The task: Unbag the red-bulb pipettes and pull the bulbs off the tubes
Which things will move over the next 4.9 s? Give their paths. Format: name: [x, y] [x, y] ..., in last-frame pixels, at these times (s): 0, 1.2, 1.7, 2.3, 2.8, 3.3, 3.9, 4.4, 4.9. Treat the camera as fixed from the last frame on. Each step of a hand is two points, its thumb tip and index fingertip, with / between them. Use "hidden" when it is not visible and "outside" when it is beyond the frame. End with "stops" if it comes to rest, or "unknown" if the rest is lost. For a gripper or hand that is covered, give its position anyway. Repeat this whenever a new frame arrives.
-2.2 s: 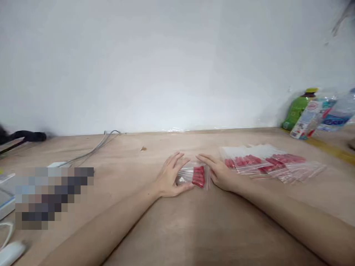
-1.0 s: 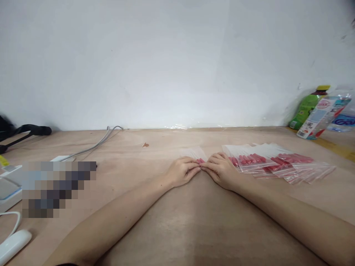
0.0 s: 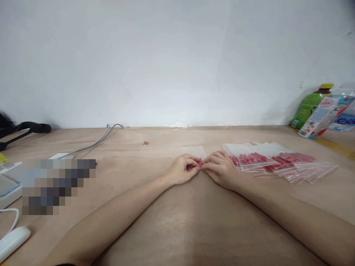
clear zip bag: [194, 157] [195, 168] [196, 167] [195, 167] [194, 165] [180, 160] stops
bunch of red-bulb pipettes: hidden hidden hidden [201, 163] [205, 159] [222, 145] [211, 155] [210, 154] [211, 151]
bunch of red-bulb pipettes: hidden hidden hidden hidden [196, 169] [181, 163] stops
left hand: [201, 169]/[203, 170] [195, 168]/[197, 157] [194, 171]/[196, 161] [194, 169]/[193, 159] [192, 168]/[191, 159] [175, 164]/[177, 153] stops
right hand: [204, 167]/[202, 170] [208, 164]/[204, 161] [209, 167]/[199, 158] [202, 168]/[202, 165] [207, 159]/[207, 156] [221, 149]/[220, 143] [214, 162]/[206, 159] [212, 160]/[207, 159] [213, 164]/[203, 162]

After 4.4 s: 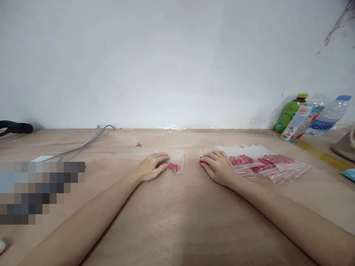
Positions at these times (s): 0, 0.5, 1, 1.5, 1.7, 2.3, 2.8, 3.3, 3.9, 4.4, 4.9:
clear zip bag: [174, 164] [174, 164] [176, 166] [172, 170] [172, 170] [173, 171] [174, 171] [174, 168] [164, 159] [146, 161] [128, 164]
bunch of red-bulb pipettes: [172, 166] [172, 167] [175, 169] [177, 171] [177, 170] [179, 169] [185, 170] [188, 170] [199, 155] [196, 156] [195, 157]
left hand: [166, 164]/[171, 159] [168, 165]/[172, 158] [172, 172]/[176, 159] [172, 174]/[175, 160] [172, 175]/[175, 160] [173, 178]/[176, 160] [173, 178]/[176, 160] [171, 176]/[174, 161] [161, 160]/[163, 160] [151, 156]/[147, 155] [166, 158]/[164, 150]
right hand: [204, 162]/[200, 161] [205, 166]/[196, 164] [194, 168]/[191, 168] [176, 177]/[175, 172] [176, 175]/[177, 172] [178, 177]/[179, 170] [186, 174]/[185, 170] [192, 173]/[189, 172] [197, 156]/[197, 156] [192, 164]/[193, 165] [195, 158]/[194, 161]

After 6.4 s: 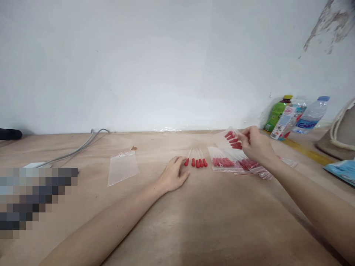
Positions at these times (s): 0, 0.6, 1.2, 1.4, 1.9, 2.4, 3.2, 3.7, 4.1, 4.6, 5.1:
clear zip bag: [236, 143] [188, 178] [171, 188] [171, 189] [169, 189] [169, 189] [170, 189] [169, 189] [169, 192] [165, 189] [170, 183]
left hand: [188, 172]/[189, 160] [170, 161]/[169, 158] [179, 181]/[189, 176] [181, 178]/[192, 179] [179, 178]/[189, 179] [179, 177]/[189, 177] [180, 176]/[183, 183] [179, 175]/[183, 181] [181, 179]/[181, 185] [176, 171]/[183, 173] [168, 195]/[171, 169]
right hand: [240, 136]/[242, 136] [202, 161]/[207, 167] [193, 183]/[192, 185] [190, 183]/[187, 186] [192, 195]/[188, 187] [188, 181]/[188, 183] [189, 179]/[188, 183] [188, 181]/[187, 184] [189, 180]/[188, 185] [189, 181]/[184, 182] [177, 185]/[180, 182]

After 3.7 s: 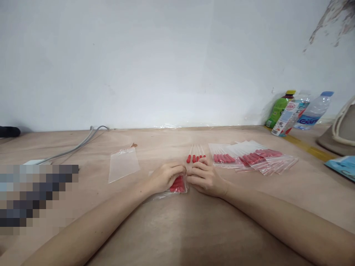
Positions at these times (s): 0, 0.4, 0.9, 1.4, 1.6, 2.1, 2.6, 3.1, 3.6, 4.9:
clear zip bag: [170, 185] [170, 188] [166, 185] [170, 180] [171, 179] [170, 179] [168, 178] [163, 173] [162, 173] hidden
bunch of red-bulb pipettes: hidden hidden hidden hidden [176, 174] [183, 168] [206, 141] [179, 154] [179, 158] [182, 158]
bunch of red-bulb pipettes: hidden hidden hidden hidden hidden hidden [170, 182] [164, 174] [164, 174] [169, 183]
left hand: [179, 171]/[184, 178] [182, 176]/[182, 181] [177, 168]/[184, 169] [168, 191]/[171, 166] [170, 188]/[173, 165] [169, 188]/[173, 167] [166, 189]/[170, 168] [161, 182]/[163, 163] [162, 182]/[164, 164] unknown
right hand: [189, 177]/[188, 181] [189, 176]/[189, 181] [190, 178]/[184, 178] [177, 181]/[181, 179] [176, 182]/[177, 174] [186, 171]/[183, 169] [206, 133]/[207, 134] [179, 162]/[175, 161] [176, 167]/[177, 158] [177, 187]/[174, 183]

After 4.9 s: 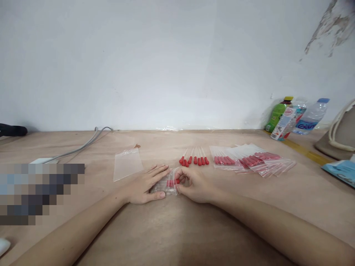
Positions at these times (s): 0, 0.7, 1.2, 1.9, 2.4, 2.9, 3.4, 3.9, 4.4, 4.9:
clear zip bag: hidden [166, 185] [136, 158] [133, 156] [129, 158] stops
clear zip bag: [224, 158] [224, 158] [224, 158] [224, 158] [224, 158] [224, 158] [223, 158] [222, 157] [216, 170] [197, 192]
bunch of red-bulb pipettes: [171, 183] [208, 137] [171, 154] [173, 157] [173, 158] [170, 158] [171, 157] stops
right hand: [179, 187]/[176, 183] [213, 135]/[213, 133] [172, 156]/[167, 156] [182, 163]/[184, 157] [182, 158]/[180, 159] [176, 161]/[175, 160] [217, 167]/[223, 163] [224, 165]/[226, 165] [217, 177]/[223, 183] [189, 178]/[186, 176]

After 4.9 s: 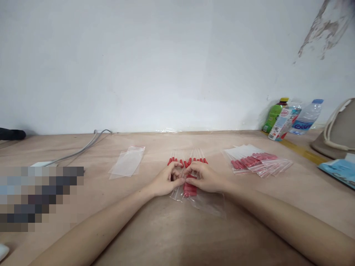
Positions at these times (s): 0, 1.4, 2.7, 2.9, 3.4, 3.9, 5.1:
clear zip bag: [197, 194] [198, 194] [197, 194] [197, 194] [194, 185] [199, 186] [193, 182]
bunch of red-bulb pipettes: hidden hidden hidden hidden [189, 181] [186, 182] [155, 152]
left hand: [185, 178]/[183, 168] [178, 183]/[183, 178] [173, 189]/[177, 191] [172, 185]/[180, 187] [186, 195]/[185, 183] [188, 186]/[189, 184] [156, 159]/[162, 153]
right hand: [188, 180]/[185, 178] [188, 175]/[185, 180] [190, 178]/[186, 178] [196, 196]/[195, 185] [202, 187]/[202, 182] [203, 185]/[204, 180] [204, 186]/[204, 183]

